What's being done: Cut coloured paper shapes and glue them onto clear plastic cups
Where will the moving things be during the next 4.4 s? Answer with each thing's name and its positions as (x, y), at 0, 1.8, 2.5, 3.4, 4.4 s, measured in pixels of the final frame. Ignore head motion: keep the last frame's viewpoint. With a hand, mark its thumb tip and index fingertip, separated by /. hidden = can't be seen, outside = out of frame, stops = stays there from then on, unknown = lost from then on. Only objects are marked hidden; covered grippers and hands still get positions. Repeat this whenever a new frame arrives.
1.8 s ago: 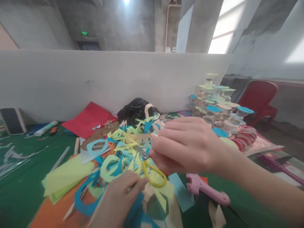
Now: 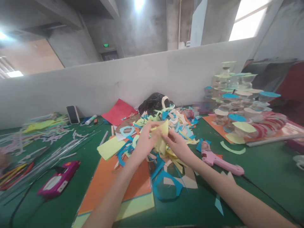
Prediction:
right hand: (162, 134)/(162, 138) (166, 139)/(159, 138) (161, 138)/(162, 140) (165, 139)/(160, 140) (161, 137)/(163, 141)

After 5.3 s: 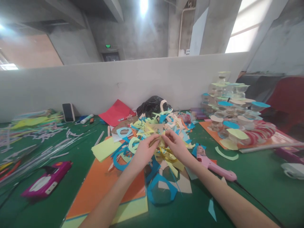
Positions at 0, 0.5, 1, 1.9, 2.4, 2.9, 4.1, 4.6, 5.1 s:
pale yellow paper piece: (160, 139) (162, 137) (163, 136) (163, 132) (157, 131) (156, 129) (151, 127) (136, 124) (138, 125)
red and yellow handled scissors: (167, 154) (167, 154) (167, 154) (167, 154) (167, 154) (167, 154) (165, 147) (166, 136) (162, 142)
left hand: (160, 140)/(163, 137) (161, 140)/(161, 145) (161, 140)/(161, 146) (159, 138)/(160, 143) (157, 136)/(157, 139) (156, 134)/(156, 136) (149, 131)/(149, 133) (138, 127)/(136, 131) (140, 128)/(139, 129)
right hand: (162, 135)/(164, 140) (166, 131)/(169, 136) (167, 130)/(169, 135) (158, 139)/(159, 142) (162, 135)/(164, 142) (162, 136)/(165, 134) (168, 149)/(171, 148) (169, 143)/(173, 142) (163, 147)/(168, 145)

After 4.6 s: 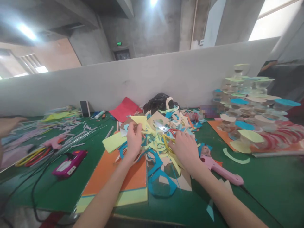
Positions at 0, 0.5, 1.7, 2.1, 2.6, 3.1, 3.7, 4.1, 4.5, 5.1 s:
pale yellow paper piece: (140, 121) (142, 123) (144, 116) (144, 117) (146, 118) (148, 119) (149, 122) (149, 122) (151, 124) (152, 124)
red and yellow handled scissors: (167, 135) (163, 140) (161, 143) (162, 142) (161, 142) (163, 142) stops
left hand: (141, 124)/(139, 128) (143, 125)/(142, 126) (144, 124)/(145, 124) (146, 125)/(145, 126) (147, 126)/(146, 128) (150, 128)/(149, 130) (151, 128)/(152, 130) (151, 128)/(150, 133) stops
right hand: (172, 141)/(175, 140) (165, 144)/(170, 142) (155, 146)/(165, 147) (155, 146)/(164, 148) (155, 144)/(163, 150) (156, 144)/(165, 149) stops

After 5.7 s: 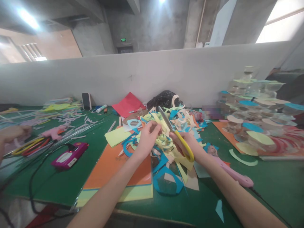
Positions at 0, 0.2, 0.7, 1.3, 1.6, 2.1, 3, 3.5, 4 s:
pale yellow paper piece: (156, 118) (154, 117) (159, 119) (167, 129) (168, 130) (168, 126) (175, 124) (179, 124) (171, 128)
red and yellow handled scissors: (176, 132) (181, 127) (179, 133) (180, 140) (180, 139) hidden hidden (183, 146) (183, 146)
left hand: (161, 124)/(160, 129) (159, 123)/(158, 128) (161, 119)/(157, 115) (172, 129)/(172, 126) (168, 124)/(171, 123) (166, 120)/(164, 117) (174, 126)/(172, 120) (177, 131)/(175, 122) (165, 122)/(165, 122)
right hand: (167, 135)/(179, 145) (173, 129)/(178, 139) (179, 136)/(184, 139) (182, 140)/(186, 139) (182, 141)/(186, 139) (167, 137)/(173, 129) (176, 131)/(175, 138) (176, 125)/(178, 137) (173, 129)/(177, 138)

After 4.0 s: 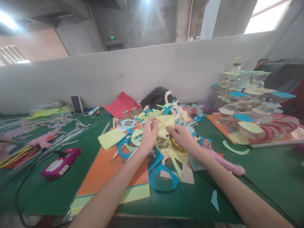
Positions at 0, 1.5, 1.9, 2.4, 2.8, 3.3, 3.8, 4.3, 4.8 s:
left hand: (158, 120)/(159, 120) (162, 120)/(161, 122) (158, 118)/(158, 119) (154, 117)/(154, 119) (154, 118)/(155, 119) (144, 115)/(148, 114) (115, 129)/(109, 128) (114, 123)/(111, 122) (157, 122)/(158, 122)
right hand: (167, 126)/(172, 135) (177, 118)/(179, 132) (174, 118)/(172, 127) (171, 119)/(171, 130) (170, 123)/(173, 133) (169, 124)/(169, 130) (169, 127)/(171, 133) (168, 128)/(172, 134) (166, 126)/(171, 136)

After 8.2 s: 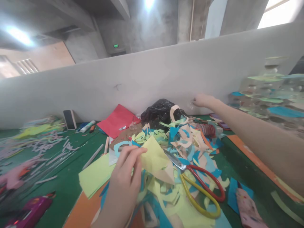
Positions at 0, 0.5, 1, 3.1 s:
pale yellow paper piece: (154, 156) (165, 159) (158, 176) (165, 176)
clear plastic cup: (191, 103) (192, 143) outside outside
left hand: (138, 157)/(146, 154) (148, 158)/(155, 152) (149, 191)/(150, 177) (153, 186)/(158, 178)
right hand: (190, 102)/(192, 102) (198, 145)/(199, 148) outside unknown

